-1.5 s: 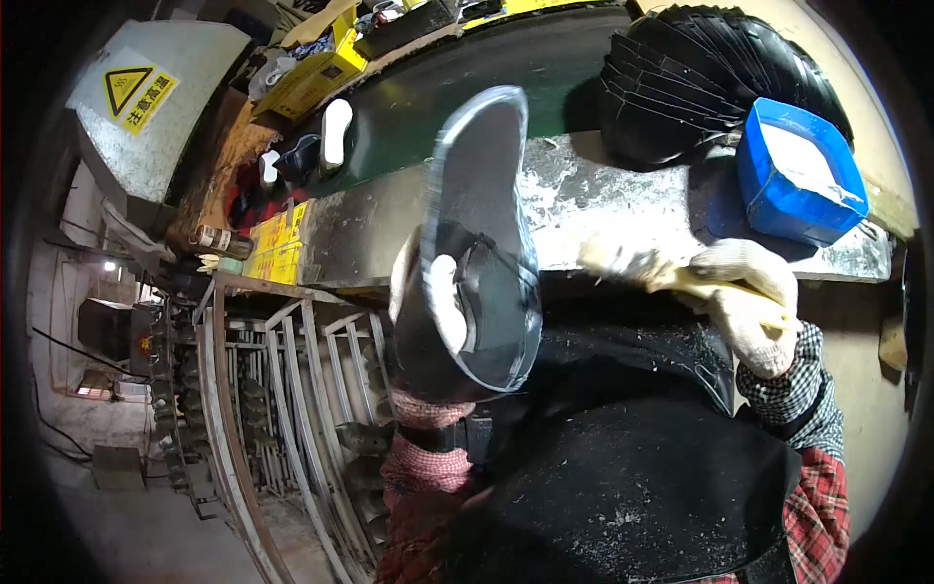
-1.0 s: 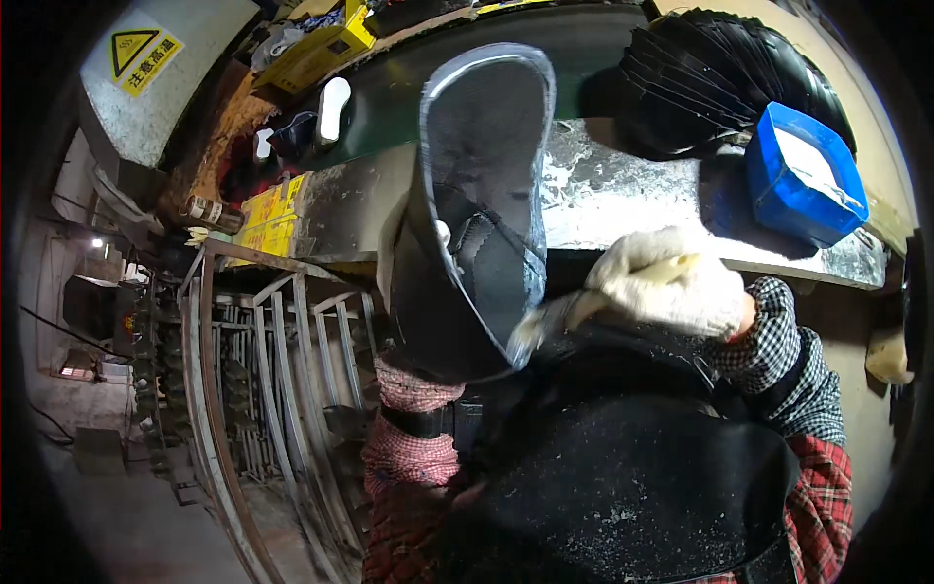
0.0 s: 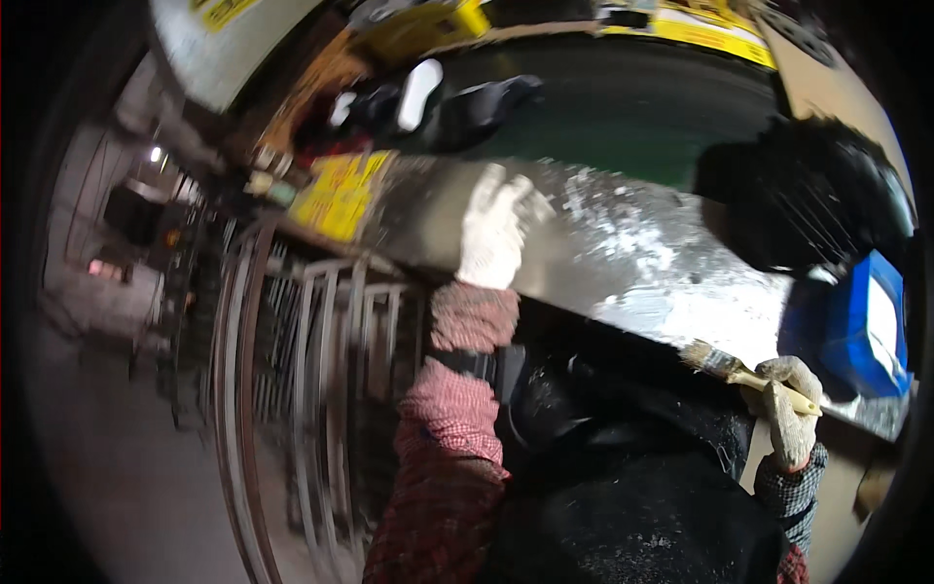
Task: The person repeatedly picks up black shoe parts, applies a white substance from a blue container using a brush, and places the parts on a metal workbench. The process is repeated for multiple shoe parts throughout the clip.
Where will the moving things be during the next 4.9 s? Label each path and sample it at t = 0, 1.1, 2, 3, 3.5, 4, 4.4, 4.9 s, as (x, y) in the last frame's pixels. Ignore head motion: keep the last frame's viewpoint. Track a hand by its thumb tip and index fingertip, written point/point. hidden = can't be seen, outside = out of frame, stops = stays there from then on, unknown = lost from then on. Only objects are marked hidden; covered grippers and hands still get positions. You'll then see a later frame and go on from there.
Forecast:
wooden-handled glue brush: (747, 378) (770, 345) (740, 391) (668, 374) (641, 423) (643, 398) (879, 365) hidden
green shoe last with white insole: hidden (457, 400) (585, 330) (617, 329) (615, 330) (583, 327) (479, 87) (479, 87)
small stack of black shoe uppers: (766, 226) (766, 226) (766, 226) (766, 226) (766, 226) (766, 226) (766, 226) (792, 213)
left hand: (504, 185)/(504, 167) (427, 448)/(473, 401) (530, 365)/(592, 393) (548, 361)/(603, 370) (544, 362)/(600, 362) (524, 357)/(582, 367) (484, 204)/(509, 202) (746, 151)/(771, 180)
right hand: (769, 386)/(765, 380) (780, 368)/(783, 335) (744, 415)/(746, 381) (672, 373)/(669, 366) (673, 437)/(669, 417) (657, 442)/(650, 416) (872, 427)/(885, 397) unknown

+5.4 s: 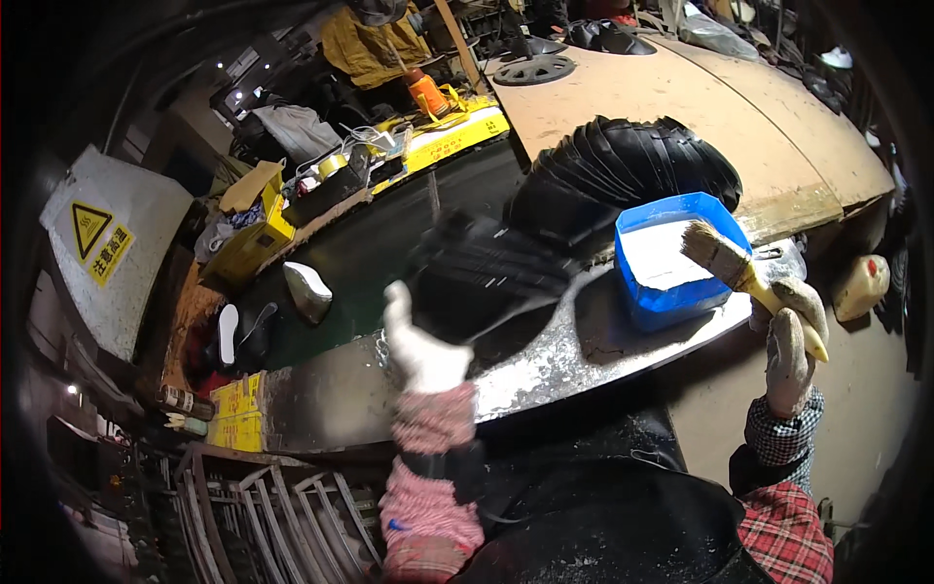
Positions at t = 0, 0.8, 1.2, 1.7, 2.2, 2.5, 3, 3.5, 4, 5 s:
wooden-handled glue brush: (752, 283) (636, 325) (669, 327) (716, 318) (747, 284) (704, 231) (635, 339) (548, 353) (436, 514) (489, 470)
small stack of black shoe uppers: (482, 277) (292, 410) stops
black shoe upper: hidden hidden (242, 385) (264, 396) (160, 411) (354, 398) (434, 429) (428, 428) (456, 377) (475, 421)
left hand: (390, 285)/(423, 262) (260, 410)/(251, 403) (230, 421)/(225, 420) (232, 411)/(228, 413) (191, 451)/(176, 443) (369, 425)/(393, 417) (459, 453)/(455, 445) (441, 434)/(446, 420) (441, 443)/(446, 436) (472, 456)/(463, 431)
right hand: (780, 315)/(774, 288) (664, 344)/(666, 295) (701, 343)/(695, 315) (747, 335)/(744, 305) (776, 316)/(771, 288) (704, 219)/(708, 221) (652, 342)/(647, 328) (565, 344)/(555, 337) (444, 535)/(420, 506) (506, 499)/(481, 466)

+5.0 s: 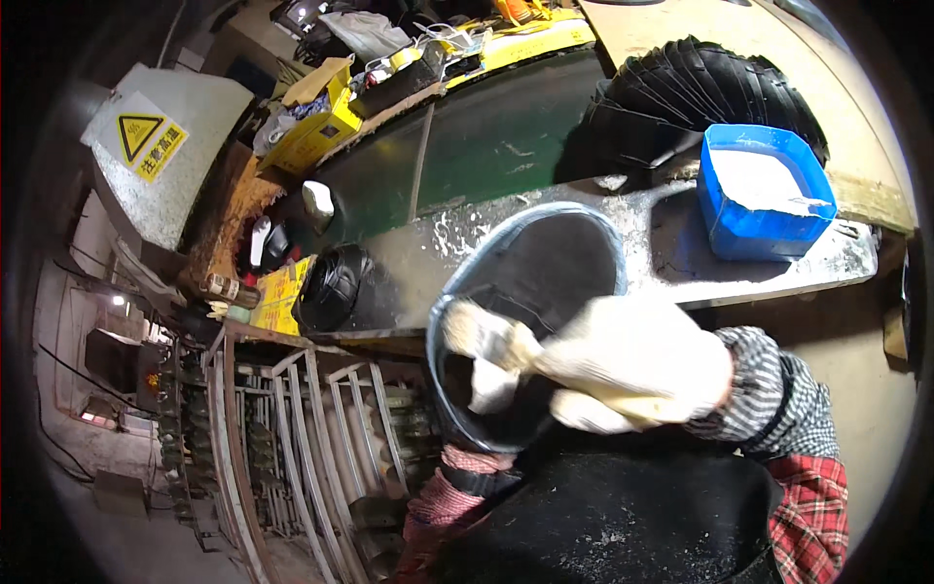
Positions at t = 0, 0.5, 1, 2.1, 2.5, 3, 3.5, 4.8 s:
wooden-handled glue brush: (537, 361) (656, 277) (615, 300) (809, 173) (801, 214) (525, 317) (494, 345) (470, 321)
black shoe upper: (528, 314) (393, 216) (296, 224) stops
green shoe last with white insole: hidden hidden hidden (455, 352) (475, 352) (496, 349) (506, 338) (472, 335)
left hand: (517, 356)/(512, 325) (399, 234)/(415, 227) (380, 466)/(368, 452) (423, 401)/(475, 339) (458, 386)/(511, 386) (467, 385)/(512, 372) (465, 370)/(511, 350) (433, 370)/(461, 356)
right hand: (550, 399)/(529, 355) (671, 296)/(671, 273) (634, 306)/(634, 282) (814, 158)/(814, 161) (825, 202)/(816, 201) (534, 305)/(526, 307) (484, 353)/(491, 347) (503, 339)/(461, 330)

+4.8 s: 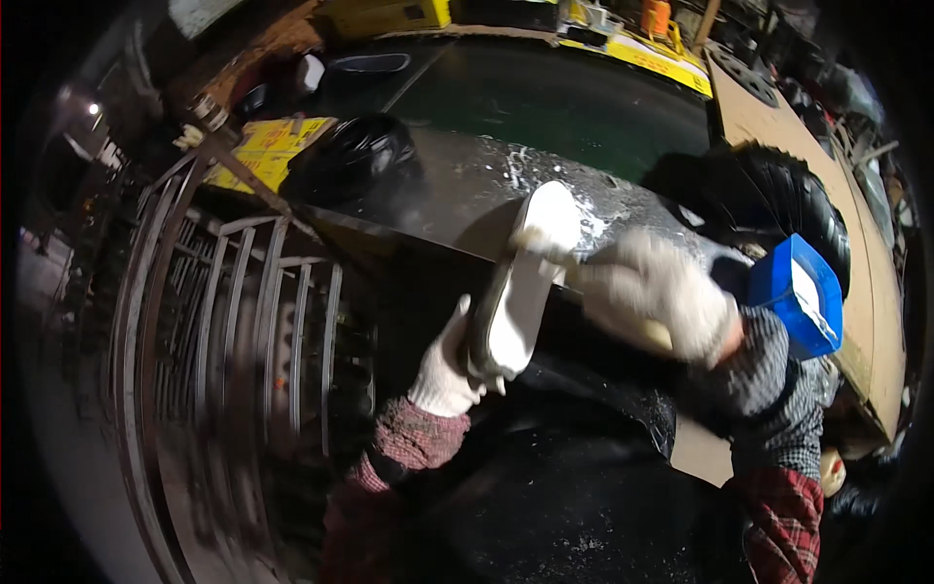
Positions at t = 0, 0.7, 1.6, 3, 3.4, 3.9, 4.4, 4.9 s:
wooden-handled glue brush: (581, 273) (721, 335) (839, 362) (675, 400) (705, 372) (750, 312) (702, 302) (672, 320)
green shoe last with white insole: (522, 285) (358, 70) stops
black shoe upper: hidden (362, 149) (505, 276) (564, 243) (584, 278) (546, 263) (521, 225) (406, 76)
left hand: (453, 303)/(498, 302) (356, 140)/(331, 129) (504, 308)/(509, 290) (573, 279)/(574, 277) (589, 313)/(596, 279) (564, 303)/(566, 283) (527, 256)/(527, 226) (417, 250)/(420, 231)
right hand: (602, 308)/(573, 279) (728, 360)/(729, 344) (843, 366)/(842, 363) (708, 388)/(700, 372) (700, 388)/(691, 369) (762, 320)/(758, 307) (706, 314)/(713, 300) (692, 331)/(690, 320)

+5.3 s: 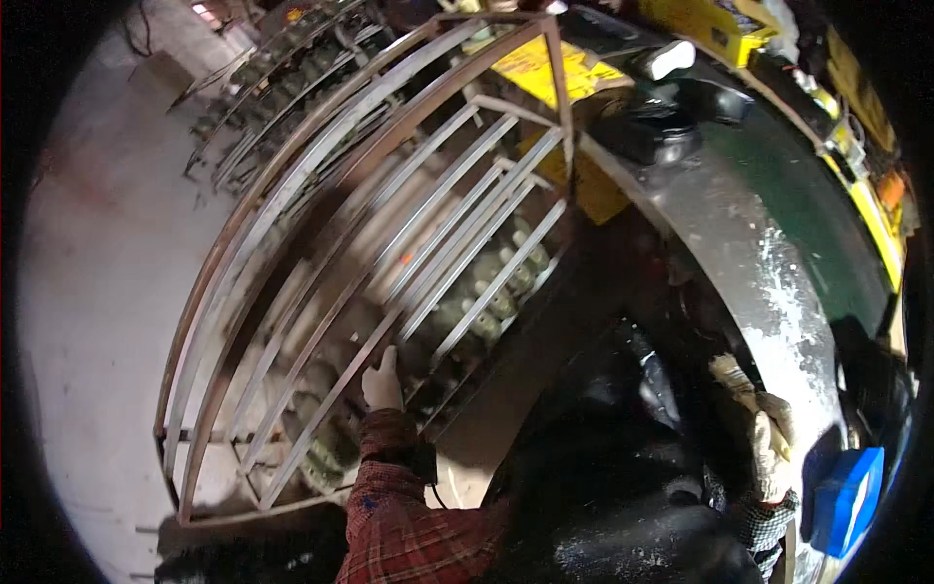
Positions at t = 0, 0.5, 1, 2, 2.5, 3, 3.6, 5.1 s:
wooden-handled glue brush: (749, 401) (834, 436) (845, 524) (826, 342) (725, 460) (782, 425) (786, 377) (833, 512)
green shoe last with white insole: hidden (558, 314) (688, 317) (690, 363) (710, 353) (696, 366) (680, 360) (685, 64)
left hand: (393, 356)/(375, 359) (536, 331)/(586, 335) (731, 370)/(756, 383) (666, 342)/(697, 380) (686, 347)/(717, 377) (661, 339)/(696, 380) (643, 331)/(677, 385) (743, 299)/(755, 286)
right hand: (759, 417)/(761, 401) (829, 460)/(835, 444) unknown

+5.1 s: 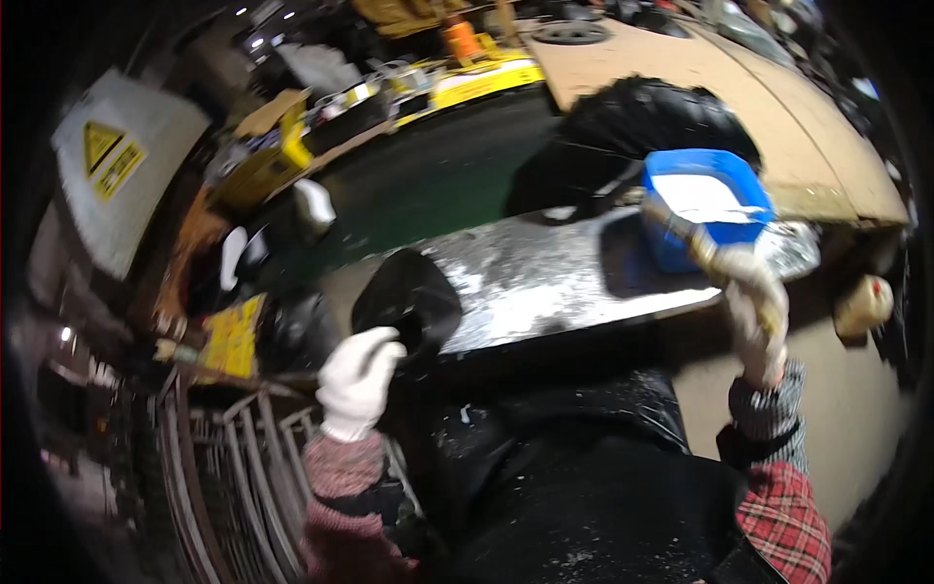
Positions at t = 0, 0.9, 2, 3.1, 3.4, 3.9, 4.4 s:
wooden-handled glue brush: (703, 251) (501, 292) (543, 427) (543, 274) (591, 310) (566, 339) (504, 391)
black shoe upper: (406, 304) (460, 384) (480, 305) (481, 360) (391, 300) (316, 234) (316, 234)
left hand: (394, 350)/(388, 333) (471, 396)/(472, 396) (447, 354)/(445, 339) (493, 360)/(506, 346) (399, 318)/(415, 312) (363, 483)/(347, 471) outside
right hand: (724, 286)/(719, 259) (518, 319)/(503, 286) (578, 450)/(550, 419) (552, 295)/(538, 262) (608, 326)/(603, 302) (584, 348)/(581, 323) (526, 400)/(514, 376)

